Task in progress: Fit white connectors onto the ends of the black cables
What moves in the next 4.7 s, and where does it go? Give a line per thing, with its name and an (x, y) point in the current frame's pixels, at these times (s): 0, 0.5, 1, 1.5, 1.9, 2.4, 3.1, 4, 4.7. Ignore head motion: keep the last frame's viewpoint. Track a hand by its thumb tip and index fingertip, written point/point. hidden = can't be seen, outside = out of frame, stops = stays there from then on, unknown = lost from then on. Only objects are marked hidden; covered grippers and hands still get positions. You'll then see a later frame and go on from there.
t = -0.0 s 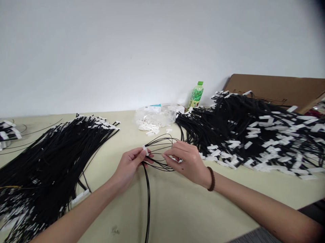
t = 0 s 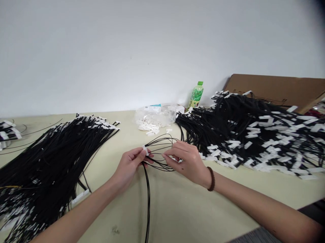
left hand: (149, 150)/(152, 153) (150, 152)/(154, 155) (153, 155)/(158, 159) stops
right hand: (166, 155)/(165, 159) (165, 153)/(167, 158) (161, 157)/(161, 163) (161, 160)/(162, 166) stops

